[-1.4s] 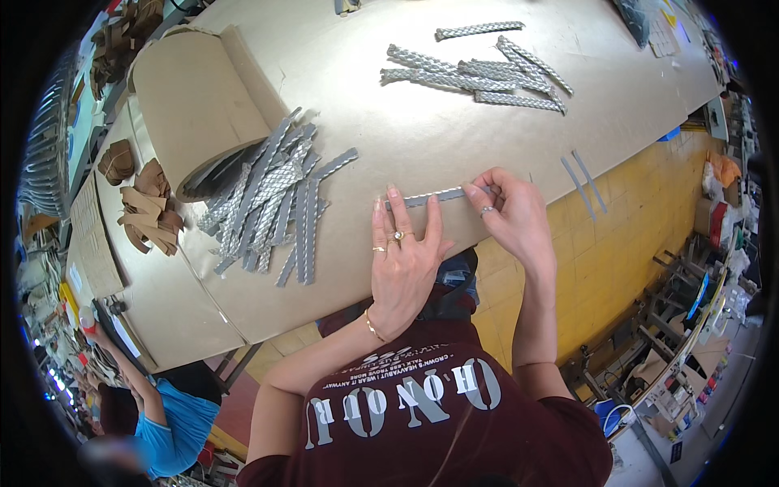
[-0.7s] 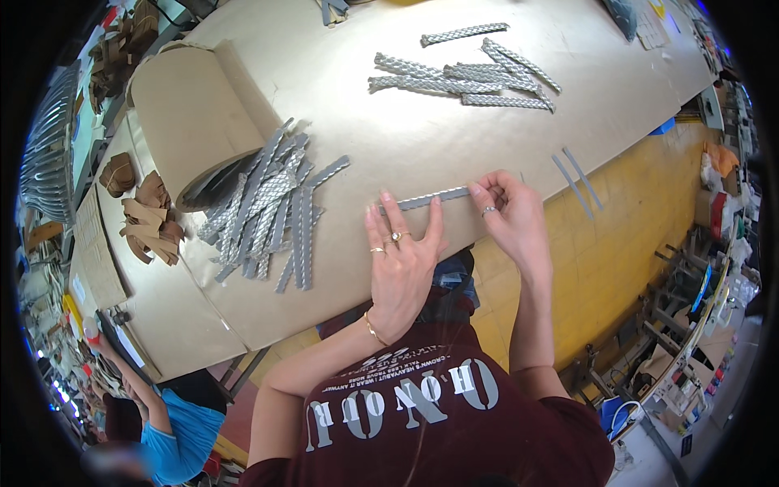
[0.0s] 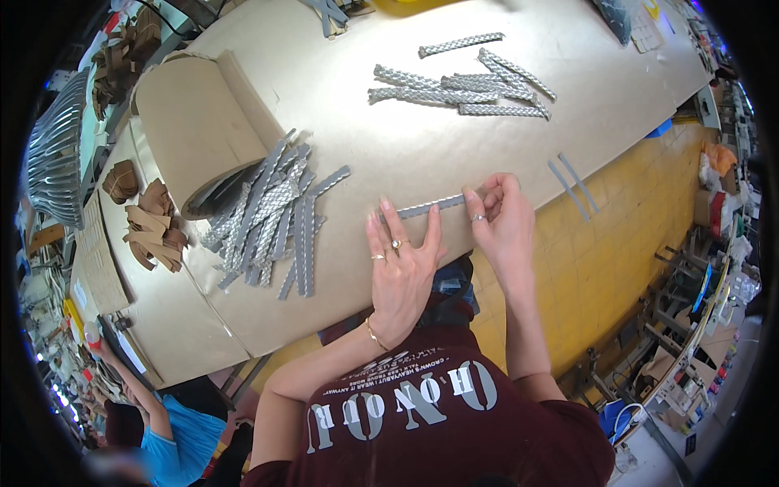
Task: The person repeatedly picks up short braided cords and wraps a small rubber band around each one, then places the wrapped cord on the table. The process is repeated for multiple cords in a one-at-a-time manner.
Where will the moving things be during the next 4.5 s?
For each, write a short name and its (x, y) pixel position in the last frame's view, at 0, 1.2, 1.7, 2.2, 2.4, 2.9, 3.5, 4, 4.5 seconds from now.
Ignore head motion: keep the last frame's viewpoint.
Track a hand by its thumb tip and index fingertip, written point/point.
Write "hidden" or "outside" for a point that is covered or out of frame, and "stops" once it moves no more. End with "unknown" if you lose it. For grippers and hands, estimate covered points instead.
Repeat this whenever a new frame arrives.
silver braided cord with gray backing: (430, 206) (414, 214) (316, 193) (305, 239) (304, 242) (298, 247) hidden hidden hidden
silver braided cord: (503, 111) (503, 111) (503, 111) (503, 111) (503, 111) (503, 111) (507, 110) (438, 180) (420, 207)
left hand: (440, 246)/(432, 203) (389, 237)/(389, 217) (313, 237)/(300, 223) (271, 267)/(257, 268) (262, 269)/(252, 271) (254, 268)/(245, 266) (237, 252)/(219, 238) (396, 259)/(396, 236) (392, 224)/(394, 207)
right hand: (472, 193)/(479, 187) (654, 459)/(630, 458) (681, 472)/outside (398, 159)/(390, 179) (387, 186)/(378, 219) (358, 213)/(366, 222) (463, 117)/(471, 107) (428, 185)/(436, 171) (560, 183)/(570, 180)

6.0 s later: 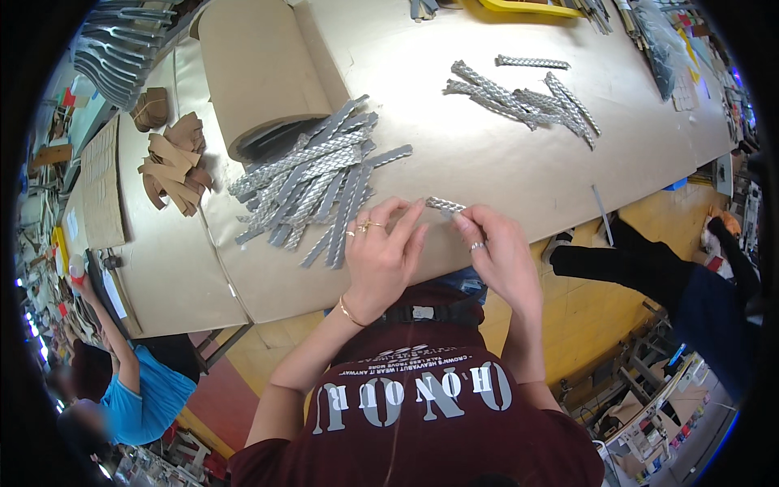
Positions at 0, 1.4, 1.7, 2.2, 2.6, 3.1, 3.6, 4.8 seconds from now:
silver braided cord: (443, 205) (448, 205) (448, 205) (457, 207) (474, 214) stops
thin gray strip: (455, 215) (456, 206) (458, 205) (470, 208) (489, 215) stops
left hand: (421, 231)/(419, 207) (424, 235)/(428, 205) (422, 235)/(427, 205) (440, 248)/(447, 209) (450, 255)/(453, 209) (455, 258)/(460, 213) (470, 259)/(482, 219) (445, 239)/(449, 209)
right hand: (457, 218)/(463, 222) (471, 213)/(482, 217) (469, 214)/(480, 220) (467, 212)/(479, 219) (507, 227)/(511, 235) (503, 227)/(507, 235) (511, 231)/(513, 236) (520, 241)/(530, 224)

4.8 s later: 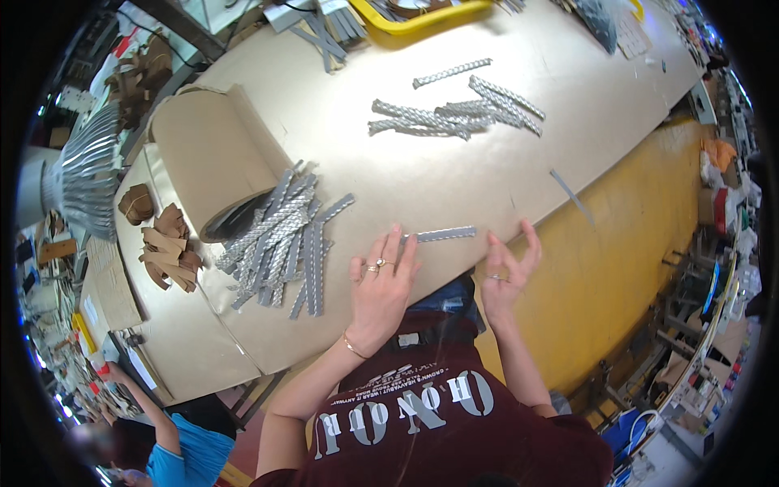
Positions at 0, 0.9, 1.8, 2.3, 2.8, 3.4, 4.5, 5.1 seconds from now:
silver braided cord: (431, 131) (424, 209) (430, 221) (423, 223) (408, 223) (398, 226) (405, 224) (405, 223)
thin gray strip: (572, 195) (572, 195) (568, 191) (432, 263) (408, 239) (402, 229) stops
left hand: (415, 267)/(410, 238) (403, 285)/(381, 238) (417, 268)/(418, 238) (409, 265)/(409, 260) (390, 249)/(384, 237) (390, 255)/(386, 235) stops
right hand: (490, 248)/(496, 230) (430, 234)/(425, 220) (570, 180)/(573, 192) (442, 258)/(455, 255) (419, 240)/(426, 237) (403, 222)/(414, 226) (415, 225)/(427, 222) (414, 223)/(425, 228)

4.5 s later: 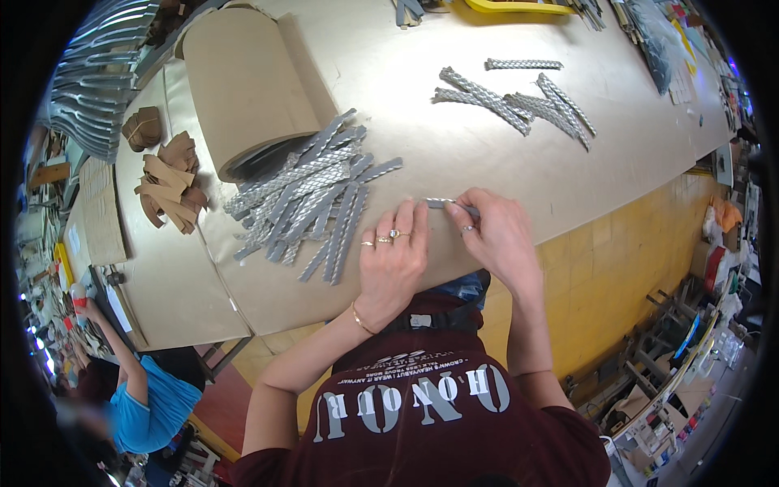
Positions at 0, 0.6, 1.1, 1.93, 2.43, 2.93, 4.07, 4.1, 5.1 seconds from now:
silver braided cord: (443, 202) (443, 201) (455, 204) (459, 203) stops
thin gray strip: (447, 206) (447, 205) (460, 207) (465, 207) (468, 206) stops
left hand: (422, 233)/(418, 205) (418, 237)/(420, 204) (438, 244)/(435, 201) (433, 246)/(455, 204) (434, 243)/(462, 205) (436, 241)/(465, 204) (460, 253)/(475, 214) (460, 253)/(475, 214) (463, 250)/(487, 215)
right hand: (454, 206)/(464, 205) (452, 203)/(460, 210) (472, 210)/(477, 218) (479, 210)/(487, 215) (483, 212)/(489, 217) (497, 218)/(502, 227) (507, 227)/(510, 232) (507, 227)/(510, 232) (514, 225)/(515, 230)

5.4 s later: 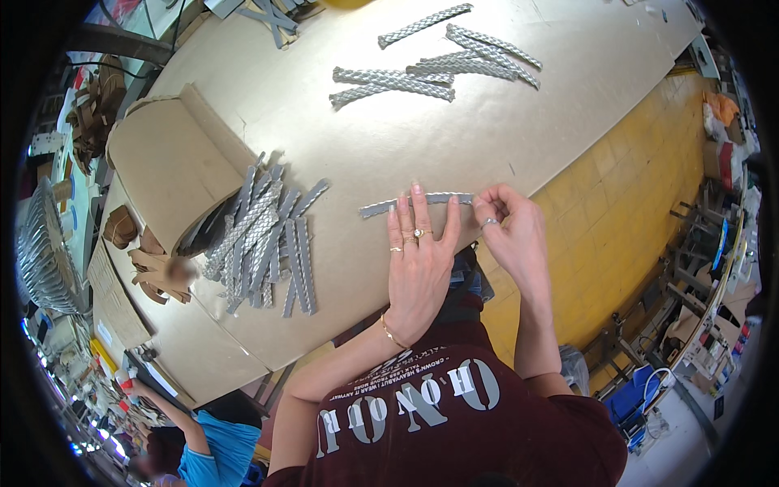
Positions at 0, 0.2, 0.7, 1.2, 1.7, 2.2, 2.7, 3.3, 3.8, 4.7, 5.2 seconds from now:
silver braided cord: (416, 198) (417, 197) (417, 197) (415, 198) (414, 196) (409, 193) (378, 190) (332, 232) (335, 252) (308, 250) hidden
thin gray strip: (416, 201) (417, 199) (417, 200) (415, 200) (414, 199) (409, 194) (378, 190) (332, 232) (335, 252) (308, 250) hidden
right hand: (478, 200)/(483, 204) (478, 192)/(482, 196) (478, 195)/(483, 201) (472, 203)/(479, 200) (481, 237)/(467, 197) (463, 207)/(460, 180) (408, 221)/(412, 216) (370, 271)/(387, 277) (376, 289)/(386, 277) (365, 266)/(374, 259) (388, 150)/(395, 142)

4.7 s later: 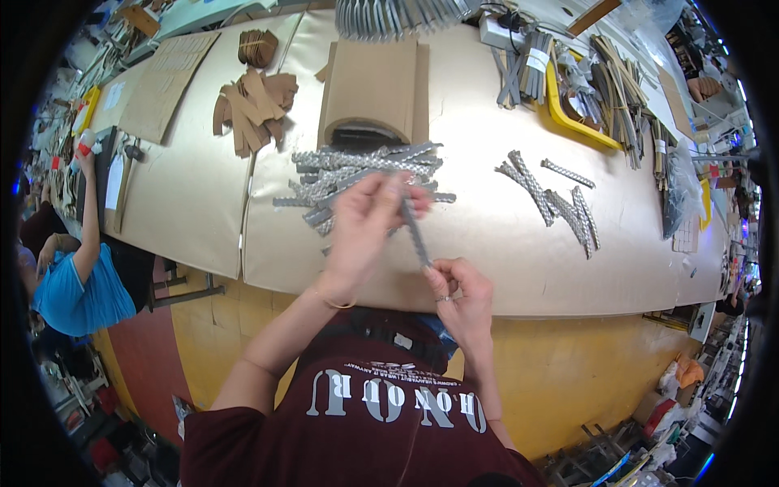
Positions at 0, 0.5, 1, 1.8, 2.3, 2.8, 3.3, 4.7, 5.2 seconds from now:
bunch of gray and tan strips: (506, 78) (506, 78) (506, 78) (498, 84) (508, 102) (489, 91) stops
gray strip with tan backing: hidden hidden hidden hidden hidden (491, 132) (479, 168) (495, 188) (484, 195)
left hand: (395, 179)/(410, 176) (325, 192)/(266, 164) (440, 285)/(452, 250) (430, 278)/(448, 256) (469, 201)/(472, 185) (452, 163)/(451, 147) (462, 154)/(461, 139) (476, 195)/(497, 175) (474, 191)/(478, 188)
right hand: (426, 271)/(432, 273) (503, 220)/(508, 219) (506, 137)/(515, 143) (492, 110)/(494, 114) (503, 137)/(505, 151) (493, 143)/(476, 158) (506, 194)/(496, 204) (503, 198)/(501, 197) (491, 209)/(496, 195)

